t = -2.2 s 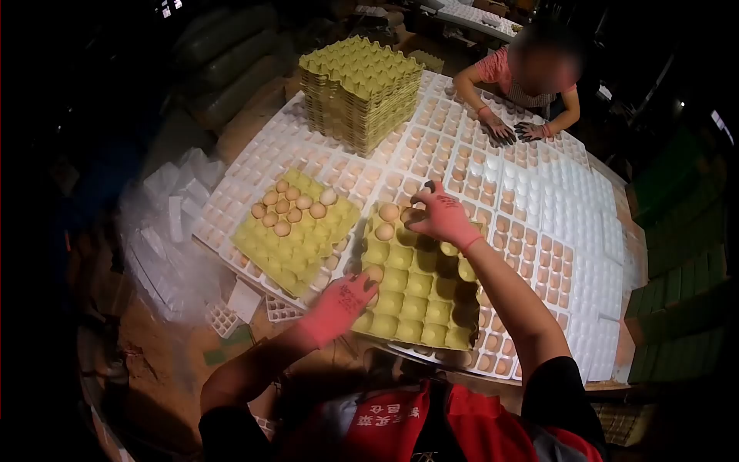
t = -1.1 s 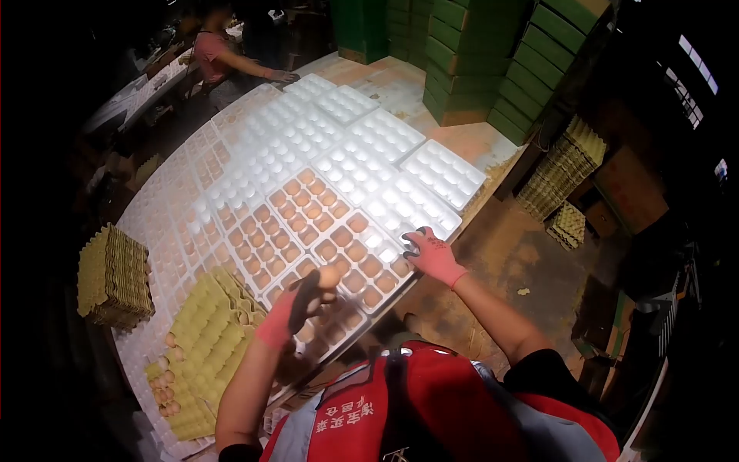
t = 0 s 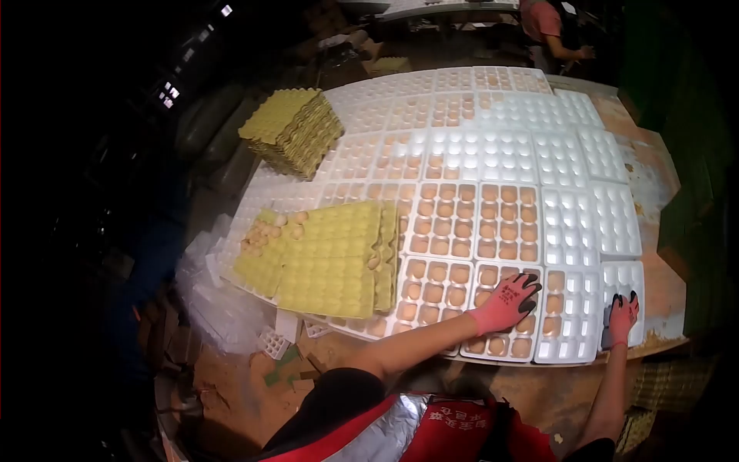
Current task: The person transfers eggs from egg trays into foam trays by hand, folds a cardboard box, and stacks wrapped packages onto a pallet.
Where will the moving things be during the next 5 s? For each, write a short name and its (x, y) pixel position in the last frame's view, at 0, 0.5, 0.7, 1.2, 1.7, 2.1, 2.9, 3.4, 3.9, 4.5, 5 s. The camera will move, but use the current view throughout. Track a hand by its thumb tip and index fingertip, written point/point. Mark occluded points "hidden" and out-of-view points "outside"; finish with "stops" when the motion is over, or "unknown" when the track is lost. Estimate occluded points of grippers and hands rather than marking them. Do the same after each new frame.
yellow pulp egg tray: (333, 260) (333, 260) (333, 260) (333, 260) (333, 260) (333, 260) (277, 236) (243, 244) stops
brown egg: hidden (291, 219) (270, 230) (287, 228) (440, 171) hidden hidden hidden hidden hidden hidden
brown egg: hidden hidden (284, 215) (400, 183) hidden hidden hidden hidden hidden hidden hidden
handful of eggs: hidden hidden hidden hidden hidden hidden hidden hidden (312, 277) (327, 262) (344, 249)
handful of eggs: hidden hidden hidden hidden hidden hidden hidden hidden (358, 272) (364, 245) (456, 147)
left hand: (529, 304)/(536, 285) (292, 238)/(295, 227) (272, 235)/(270, 228) (280, 224)/(293, 226) (441, 165)/(448, 170) (343, 241)/(341, 225) (236, 294)/(235, 288) (293, 294)/(289, 278) (318, 288)/(320, 276) (327, 273)/(332, 253) (344, 265)/(343, 247)
right hand: (618, 301)/(625, 296) (450, 206)/(448, 193) (297, 224)/(293, 204) (397, 183)/(403, 184) (438, 181)/(439, 159) (469, 162)/(464, 151) (294, 236)/(294, 218) (357, 309)/(351, 290) (362, 286)/(359, 276) (366, 266)/(363, 251) (448, 156)/(456, 149)

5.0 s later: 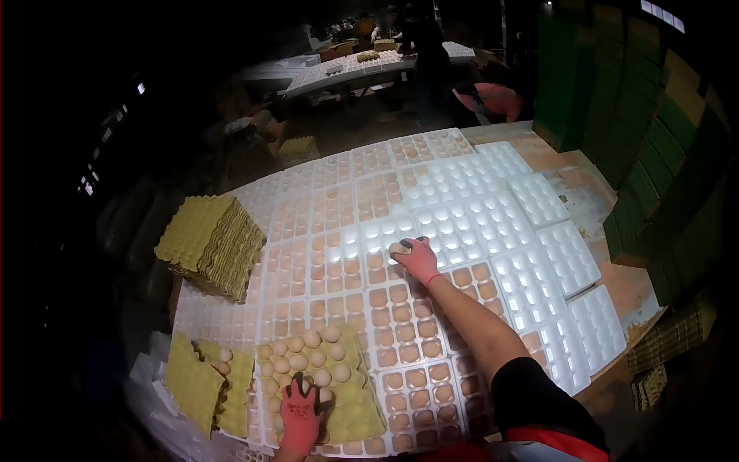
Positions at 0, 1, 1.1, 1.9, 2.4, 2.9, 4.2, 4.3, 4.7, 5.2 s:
handful of eggs: (316, 393) (454, 245) (458, 239) (393, 256) hidden hidden hidden hidden hidden hidden
handful of eggs: hidden hidden hidden hidden (301, 391) (279, 352) (425, 307) (448, 301) (502, 239) (527, 212)
handful of eggs: hidden hidden hidden hidden (351, 382) (329, 348) (493, 230) (498, 218) hidden hidden
left hand: (324, 409)/(316, 392) (456, 261)/(458, 249) (466, 252)/(467, 239) (402, 259)/(401, 253) (317, 397)/(311, 383) (286, 353)/(290, 346) (430, 310)/(432, 311) (456, 304)/(454, 299) (504, 247)/(499, 237) (533, 224)/(530, 208)
right hand: (394, 261)/(400, 250) (534, 280)/(537, 265) (536, 281)/(540, 266) (531, 283)/(533, 267) (359, 399)/(343, 380) (339, 366)/(332, 352) (488, 235)/(487, 222) (493, 224)/(494, 214) (556, 237)/(556, 228) (583, 255)/(587, 248)

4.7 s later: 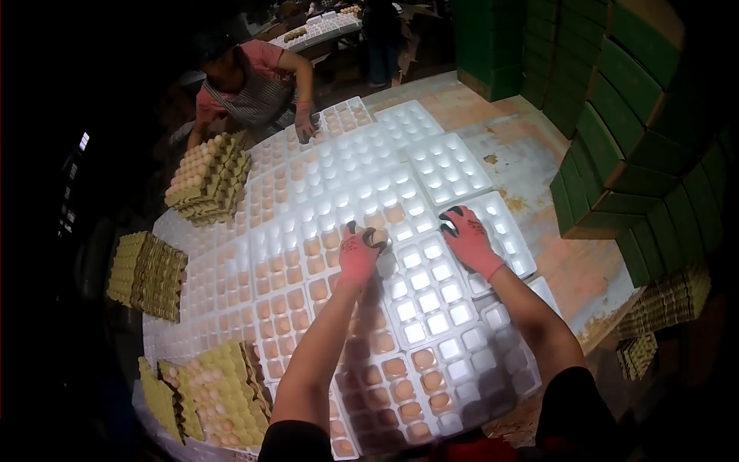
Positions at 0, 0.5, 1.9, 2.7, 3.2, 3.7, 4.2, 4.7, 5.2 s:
handful of eggs: (372, 238) (413, 194) hidden hidden hidden hidden hidden hidden hidden
handful of eggs: hidden hidden hidden (214, 440) (205, 429) (192, 406) (234, 439) (448, 385) (472, 407)
handful of eggs: hidden hidden hidden (215, 439) (209, 416) (202, 390) (432, 370) (476, 358) hidden
left hand: (374, 248)/(369, 235) (424, 209)/(418, 188) (176, 423)/(161, 416) (220, 450)/(215, 438) (211, 439)/(203, 426) (203, 421)/(197, 410) (239, 447)/(246, 435) (443, 401)/(447, 382) (474, 422)/(486, 398)
right hand: (448, 228)/(448, 214) (510, 238)/(516, 228) (196, 386)/(190, 378) (227, 451)/(212, 438) (222, 437)/(216, 423) (215, 410)/(211, 400) (417, 376)/(438, 362) (476, 368)/(480, 349) (526, 384)/(531, 369)

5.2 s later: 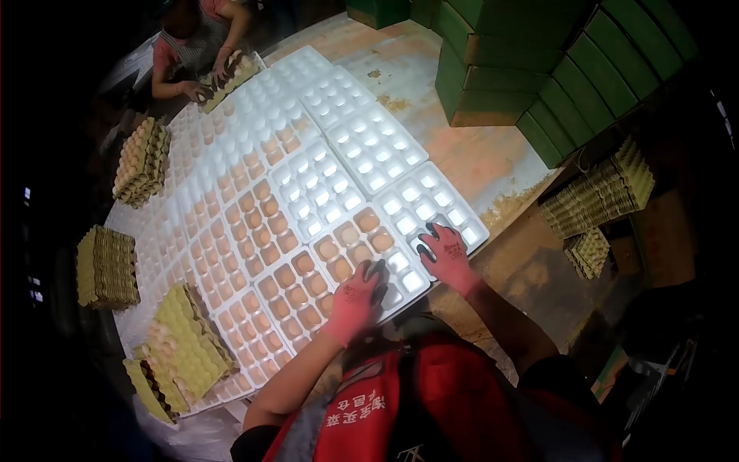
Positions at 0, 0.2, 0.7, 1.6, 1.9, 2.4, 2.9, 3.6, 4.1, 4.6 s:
handful of eggs: (369, 277) (385, 252) hidden hidden hidden hidden hidden hidden hidden hidden
handful of eggs: hidden hidden hidden (156, 353) (145, 363) (152, 325) (303, 336) (437, 247) hidden hidden
handful of eggs: hidden hidden hidden (151, 336) (148, 336) (195, 358) (398, 285) hidden hidden hidden
left hand: (378, 295)/(380, 266) (398, 273)/(396, 248) (400, 314)/(395, 279) (165, 361)/(157, 352) (143, 369)/(143, 357) (153, 331)/(146, 321) (290, 340)/(300, 330) (432, 258)/(447, 239) (287, 328)/(277, 309) (208, 405)/(207, 400)
right hand: (426, 253)/(426, 237) (429, 258)/(427, 240) (427, 231)/(423, 215) (152, 336)/(146, 326) (158, 347)/(151, 338) (194, 364)/(194, 346) (393, 291)/(405, 277) (477, 276)/(479, 263) (435, 217)/(439, 201) (159, 323)/(150, 313)

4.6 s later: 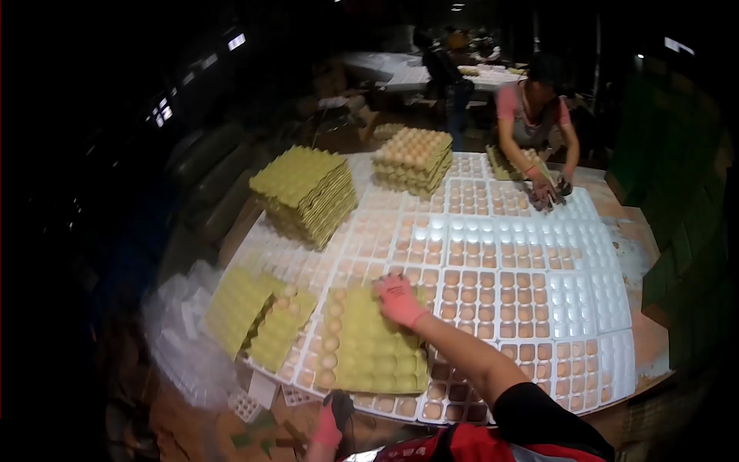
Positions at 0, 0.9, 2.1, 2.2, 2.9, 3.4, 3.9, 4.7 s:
yellow pulp egg tray: (372, 340) (507, 383) stops
handful of eggs: hidden hidden (493, 331) (474, 334) (602, 358) (628, 356) hidden hidden
handful of eggs: hidden hidden (523, 330) (499, 341) (628, 338) hidden hidden hidden
left hand: (341, 398)/(341, 393) (486, 364)/(484, 346) (498, 336)/(498, 321) (483, 336)/(482, 320) (606, 353)/(599, 355) (628, 364)/(632, 354) (634, 366)/(638, 351) (328, 357)/(313, 350)
right hand: (385, 302)/(382, 286) (570, 383)/(573, 374) (519, 339)/(526, 321) (504, 347)/(510, 332) (624, 343)/(628, 331) (643, 340)/(644, 332) (636, 349)/(636, 343) (431, 350)/(440, 337)

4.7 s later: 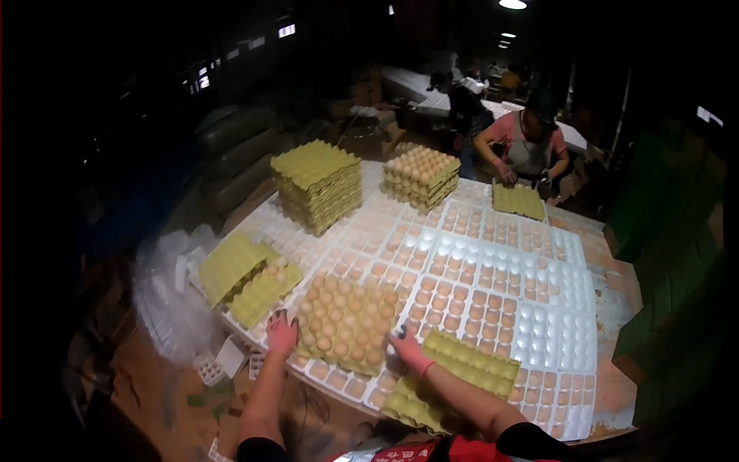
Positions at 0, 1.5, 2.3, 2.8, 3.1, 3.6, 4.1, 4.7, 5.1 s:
yellow pulp egg tray: (348, 322) (463, 384) stops
handful of eggs: hidden (481, 422) (504, 381) (548, 397) (584, 400) (582, 342) hidden hidden hidden
handful of eggs: hidden (513, 423) (519, 388) (591, 427) (601, 399) hidden hidden hidden hidden
handful of eggs: hidden hidden hidden hidden hidden hidden hidden (508, 353) (486, 334)
handful of eggs: hidden hidden hidden hidden hidden hidden hidden (544, 362) (531, 353)
left hand: (298, 322)/(286, 313) (479, 436)/(487, 420) (495, 402)/(508, 390) (548, 403)/(543, 401) (578, 415)/(582, 408) (583, 353)/(588, 339) (540, 387)/(543, 373) (509, 367)/(515, 353) (492, 343)/(497, 328)
right hand: (390, 336)/(402, 329) (509, 430)/(515, 412) (511, 405)/(522, 392) (587, 430)/(595, 424) (599, 406)/(603, 398) (603, 387)/(607, 377) (593, 366)/(602, 355) (548, 360)/(544, 358) (530, 361)/(533, 347)

